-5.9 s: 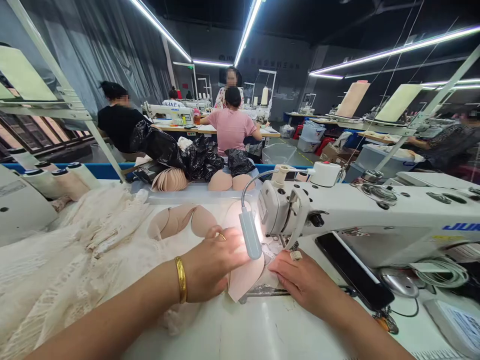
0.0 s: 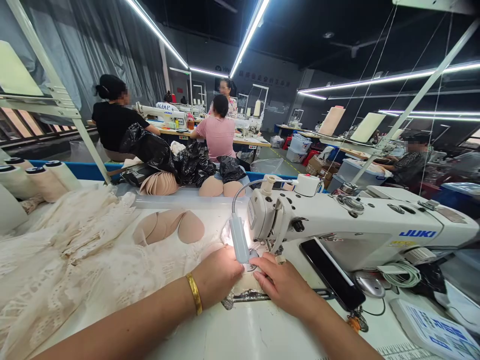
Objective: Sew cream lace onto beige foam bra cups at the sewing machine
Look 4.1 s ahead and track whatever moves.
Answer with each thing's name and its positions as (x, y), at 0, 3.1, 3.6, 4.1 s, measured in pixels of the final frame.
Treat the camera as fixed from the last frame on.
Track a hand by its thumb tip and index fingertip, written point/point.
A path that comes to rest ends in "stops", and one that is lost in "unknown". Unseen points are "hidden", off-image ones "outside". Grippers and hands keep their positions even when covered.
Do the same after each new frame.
foam bra cup with cream lace: (239, 272) outside outside outside
left hand: (237, 268)/(236, 279) outside unknown
right hand: (259, 272)/(249, 268) outside (288, 311)/(280, 300) (266, 341)/(260, 331)

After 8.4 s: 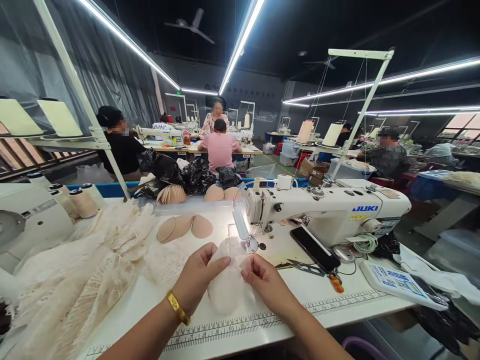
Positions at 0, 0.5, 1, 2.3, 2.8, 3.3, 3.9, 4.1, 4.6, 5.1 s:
cream lace piece with sheer lining: (227, 280) (225, 280) (229, 283) (225, 288) (226, 289) (222, 287) (223, 284) (223, 282) (227, 274) (221, 303)
beige foam bra cup: (201, 227) (201, 227) (201, 227) (201, 227) (201, 227) (201, 227) (205, 228) (207, 228) (212, 230) (220, 299)
left hand: (233, 258)/(218, 263) (211, 239)/(210, 231) (217, 237)/(214, 232) outside unknown
right hand: (241, 269)/(242, 272) (237, 254)/(241, 266) (242, 262)/(246, 267) (239, 271)/(241, 279) (237, 274)/(241, 283) (237, 272)/(240, 282) (235, 265)/(239, 276) (237, 264)/(241, 275) (241, 258)/(243, 266) (237, 277)/(237, 277)

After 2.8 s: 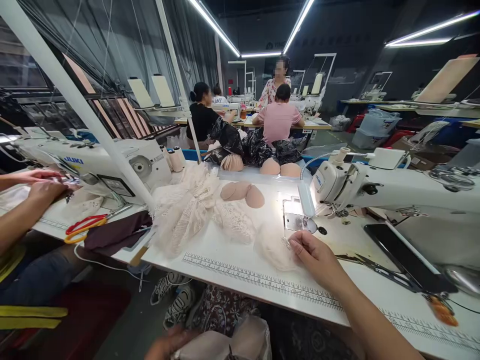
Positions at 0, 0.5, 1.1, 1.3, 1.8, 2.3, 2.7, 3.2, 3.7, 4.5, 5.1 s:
cream lace piece with sheer lining: (277, 247) (275, 244) (277, 242) (277, 240) (282, 235) (276, 255) (291, 269) (289, 229) (296, 232) stops
beige foam bra cup: (255, 197) (255, 197) (261, 195) (263, 195) (270, 193) (276, 252) (296, 265) (290, 228) (297, 230) stops
right hand: (291, 239)/(293, 248) (292, 237)/(293, 247) (291, 230)/(293, 241) (293, 230)/(295, 241) (299, 226)/(298, 234) (294, 241)/(293, 241) (322, 250)/(314, 246) (299, 230)/(298, 239) (310, 232)/(306, 239) (305, 233)/(308, 242) (307, 231)/(307, 238)

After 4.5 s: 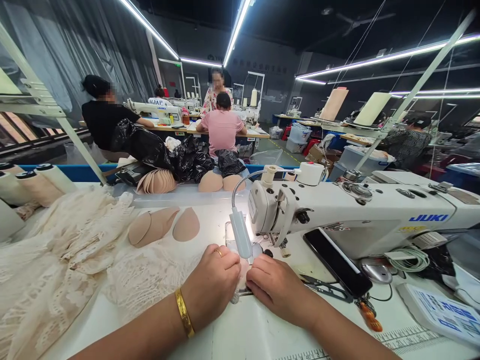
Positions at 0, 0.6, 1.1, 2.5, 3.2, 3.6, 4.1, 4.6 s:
cream lace piece with sheer lining: (240, 280) (241, 280) (240, 265) (241, 276) outside outside outside outside
beige foam bra cup: (242, 275) (243, 275) hidden hidden (216, 358) (226, 357) outside (238, 354)
left hand: (237, 270)/(238, 282) (238, 270)/(237, 279) (240, 265)/(239, 265) (243, 312)/(252, 297) outside/(213, 308) (206, 337)/(200, 335) (210, 334)/(213, 320) (211, 343)/(200, 335)
right hand: (251, 278)/(256, 289) (253, 274)/(255, 283) (259, 267)/(251, 268) (247, 277)/(247, 264) (275, 345)/(251, 294) outside/(266, 288) outside/(267, 285) outside/(270, 281)

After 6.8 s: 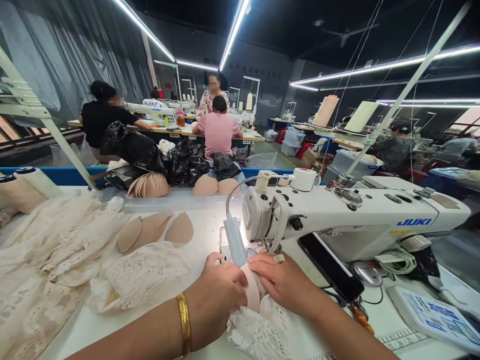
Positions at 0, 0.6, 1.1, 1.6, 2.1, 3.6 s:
cream lace piece with sheer lining: (259, 328) (255, 329) (248, 311) (247, 303) (245, 290) (246, 271)
beige foam bra cup: (251, 290) (250, 291) (244, 278) (244, 276) (243, 276) (246, 277)
left hand: (231, 312)/(241, 314) (223, 320)/(238, 317) (215, 289)/(231, 296) (215, 290)/(230, 288) (218, 280)/(232, 279) (228, 276)/(237, 278)
right hand: (264, 272)/(249, 273) (266, 273)/(251, 274) (267, 272)/(250, 269) (270, 275)/(257, 285) (274, 260)/(263, 257) (259, 271)/(249, 263)

